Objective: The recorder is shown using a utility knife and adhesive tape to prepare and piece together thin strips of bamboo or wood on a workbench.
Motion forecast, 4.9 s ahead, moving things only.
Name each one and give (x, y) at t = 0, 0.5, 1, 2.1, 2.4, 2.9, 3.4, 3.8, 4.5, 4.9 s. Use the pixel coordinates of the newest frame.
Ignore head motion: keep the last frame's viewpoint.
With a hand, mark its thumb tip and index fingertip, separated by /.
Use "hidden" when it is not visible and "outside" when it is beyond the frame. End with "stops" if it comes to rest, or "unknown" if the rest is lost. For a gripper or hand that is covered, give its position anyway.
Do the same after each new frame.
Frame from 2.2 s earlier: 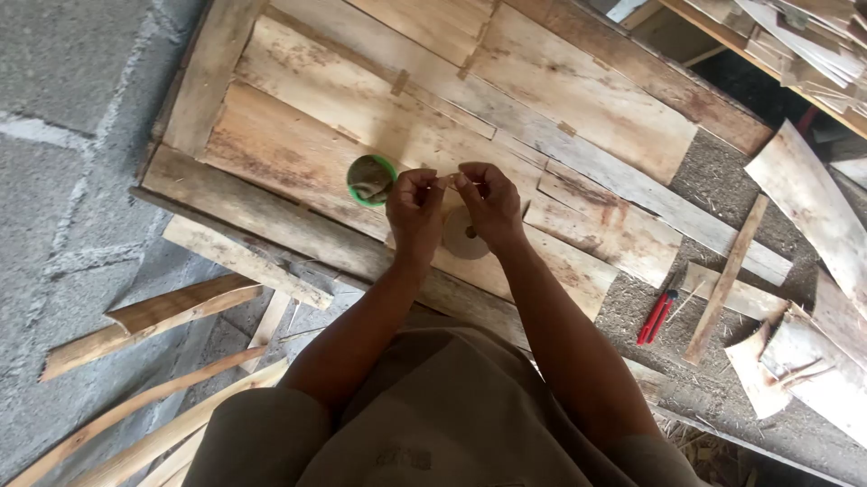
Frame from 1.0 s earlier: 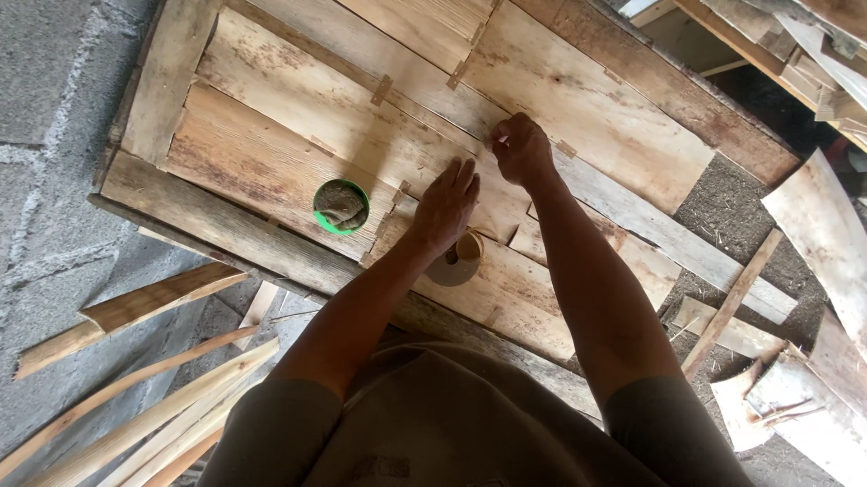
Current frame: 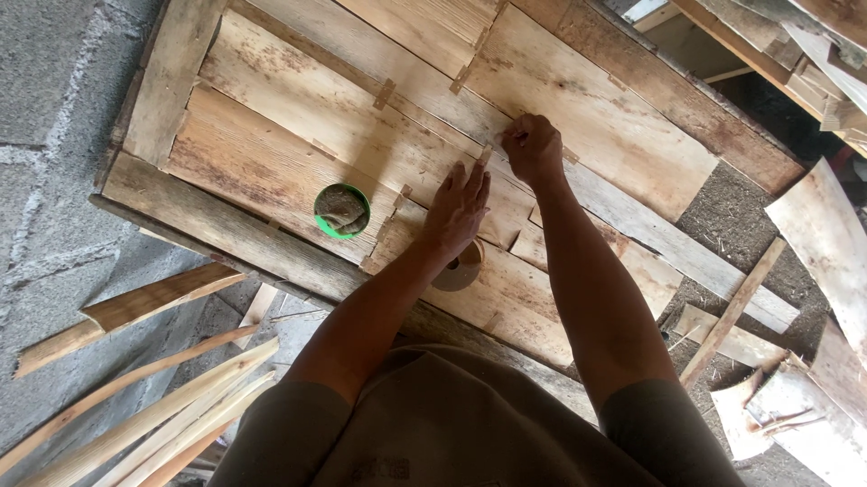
short brown paper tape piece: hidden hidden hidden hidden hidden hidden hidden (388, 310) (317, 258) (324, 244)
left hand: (491, 212)/(484, 170) (489, 214)/(484, 173) (487, 218)/(483, 175) (476, 223)/(477, 186) (461, 229)/(458, 205) (379, 313)/(378, 309) (411, 330)/(405, 325) (383, 290)/(386, 284) (315, 255)/(310, 245) (306, 245)/(304, 240)
right hand: (497, 137)/(509, 135) (490, 139)/(514, 137) (484, 146)/(509, 140) (504, 134)/(510, 133) (524, 148)/(527, 135) (505, 328)/(511, 317) (488, 329)/(498, 327) (393, 323)/(394, 320) (325, 267)/(330, 259) (331, 240)/(340, 240)

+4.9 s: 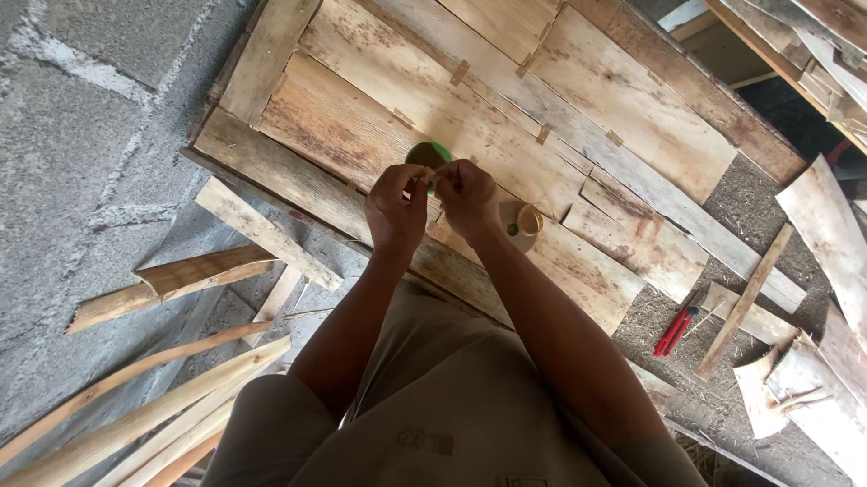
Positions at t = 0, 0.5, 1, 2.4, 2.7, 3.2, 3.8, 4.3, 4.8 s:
short brown paper tape piece: (432, 179) (432, 165) (445, 172) (423, 164) (420, 160) (380, 101) (343, 47) stops
left hand: (424, 174)/(423, 169) (428, 170)/(403, 152) (436, 158)/(413, 155) (420, 159)/(402, 140) (414, 156)/(404, 142) (339, 84)/(330, 70) (321, 36)/(315, 24) (328, 35)/(318, 19) (331, 33)/(330, 32)
right hand: (433, 179)/(438, 181) (443, 171)/(447, 168) (451, 176)/(472, 168) (443, 197)/(446, 152) (441, 211)/(437, 156) (511, 252)/(517, 221) (593, 339)/(605, 324) (584, 334)/(596, 321) (581, 335)/(595, 321)

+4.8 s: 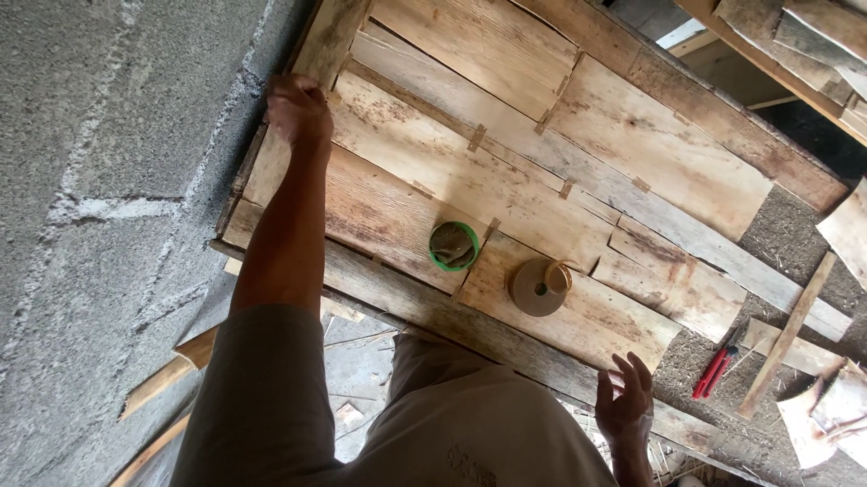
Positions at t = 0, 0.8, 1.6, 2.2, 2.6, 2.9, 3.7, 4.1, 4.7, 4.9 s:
left hand: (313, 90)/(313, 89) (341, 122)/(304, 79) (349, 131)/(327, 94) (346, 134)/(326, 93) (349, 139)/(329, 95) (349, 136)/(328, 92) (346, 142)/(311, 82) (329, 124)/(286, 85) (324, 268)/(317, 258) (358, 294)/(355, 315)
right hand: (601, 373)/(614, 357) (607, 372)/(614, 357) (604, 372)/(609, 357) (601, 372)/(609, 356) (599, 371)/(606, 356) (596, 371)/(603, 356) (594, 368)/(600, 353) (595, 368)/(602, 354) (595, 351)/(603, 335) (594, 350)/(603, 333)

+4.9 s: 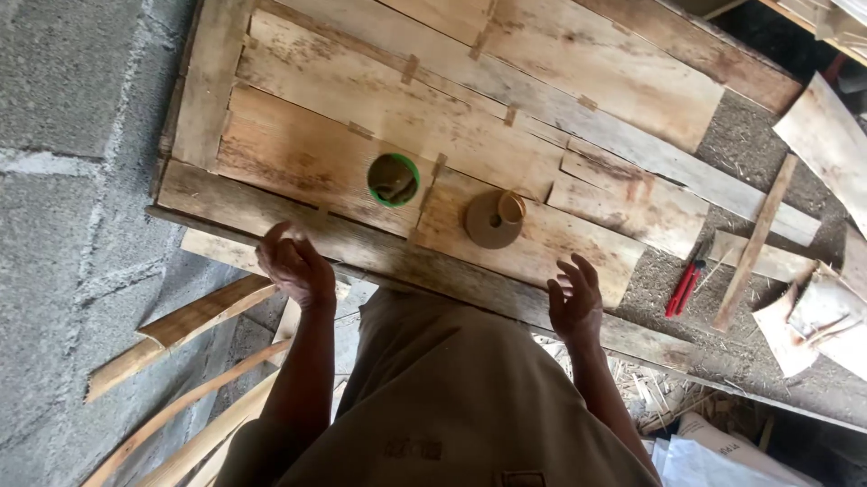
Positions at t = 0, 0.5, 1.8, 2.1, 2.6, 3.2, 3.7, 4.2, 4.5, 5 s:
short brown paper tape piece: hidden hidden (466, 239) (439, 225) (403, 212) (404, 193) (397, 186) (392, 165) (387, 163) (395, 162)
left hand: (301, 230)/(303, 254) (438, 235)/(450, 213) (437, 229)/(452, 231) (423, 226)/(438, 222) (401, 206)/(400, 196) (396, 200)/(393, 189) (385, 186)/(383, 183) (362, 175)/(356, 175) (388, 160)/(361, 163) (386, 149)/(362, 157)
right hand: (552, 282)/(560, 264) (570, 302)/(577, 286) (474, 244)/(474, 227) (451, 226)/(450, 223) (419, 221)/(406, 213) (412, 199)/(411, 194) (407, 186)/(407, 184) (409, 167)/(409, 163) (403, 162)/(408, 149) (413, 159)/(420, 145)

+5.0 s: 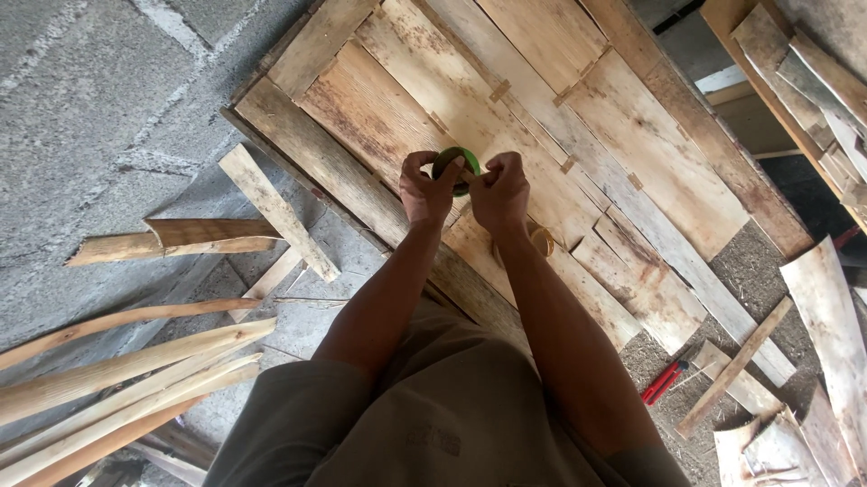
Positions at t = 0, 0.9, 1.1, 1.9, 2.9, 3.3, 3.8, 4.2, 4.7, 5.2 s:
short brown paper tape piece: (465, 173) (467, 170) (456, 166) (446, 169) (604, 274) (630, 237) (621, 230) (624, 227) (631, 226) (634, 224)
left hand: (462, 159)/(436, 158) (456, 164)/(444, 143) (449, 164)/(439, 143) (434, 166)/(416, 153) (580, 280)/(576, 264) (596, 315)/(605, 290) (605, 291)/(616, 254) (615, 287)/(622, 247) (631, 288)/(634, 239) (631, 286)/(634, 232)
right hand: (481, 177)/(494, 167) (485, 179)/(503, 162) (476, 200)/(472, 161) (471, 197)/(476, 168) (612, 269)/(607, 267) (634, 230)/(637, 228) (616, 219)/(620, 217) (618, 219)/(622, 217) (621, 219)/(624, 218) (625, 221)/(629, 220)

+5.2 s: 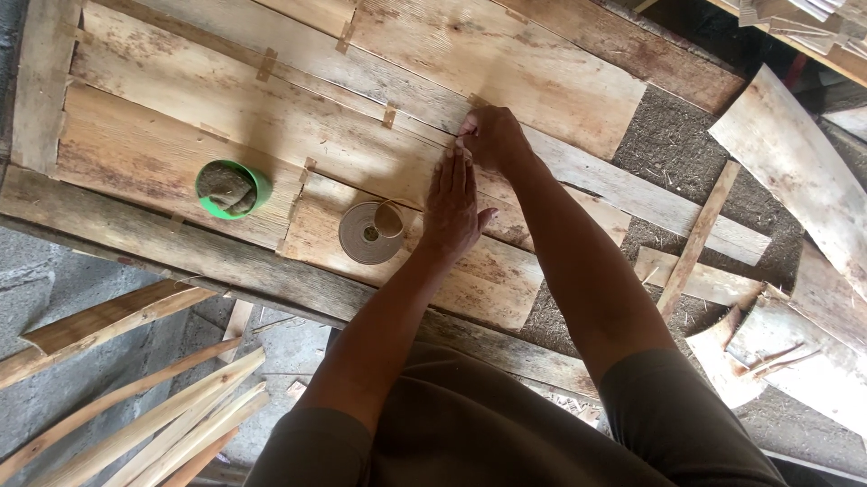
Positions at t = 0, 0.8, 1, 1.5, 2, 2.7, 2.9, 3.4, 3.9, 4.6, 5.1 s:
left hand: (498, 213)/(464, 152) (499, 210)/(463, 155) (499, 211)/(464, 157) (498, 209)/(466, 154) (495, 203)/(468, 156) (490, 199)/(469, 149) (488, 199)/(466, 149) (487, 201)/(467, 153) (487, 200)/(467, 152) (487, 200)/(466, 148) (461, 186)/(465, 152)
right hand: (460, 141)/(465, 138) (462, 136)/(483, 126) (469, 125)/(485, 122) (462, 140)/(485, 121) (458, 140)/(486, 117) (454, 148)/(485, 113) (455, 145)/(484, 107) (458, 128)/(487, 112) (460, 131)/(486, 117) (453, 147)/(481, 96) (538, 185)/(543, 178)

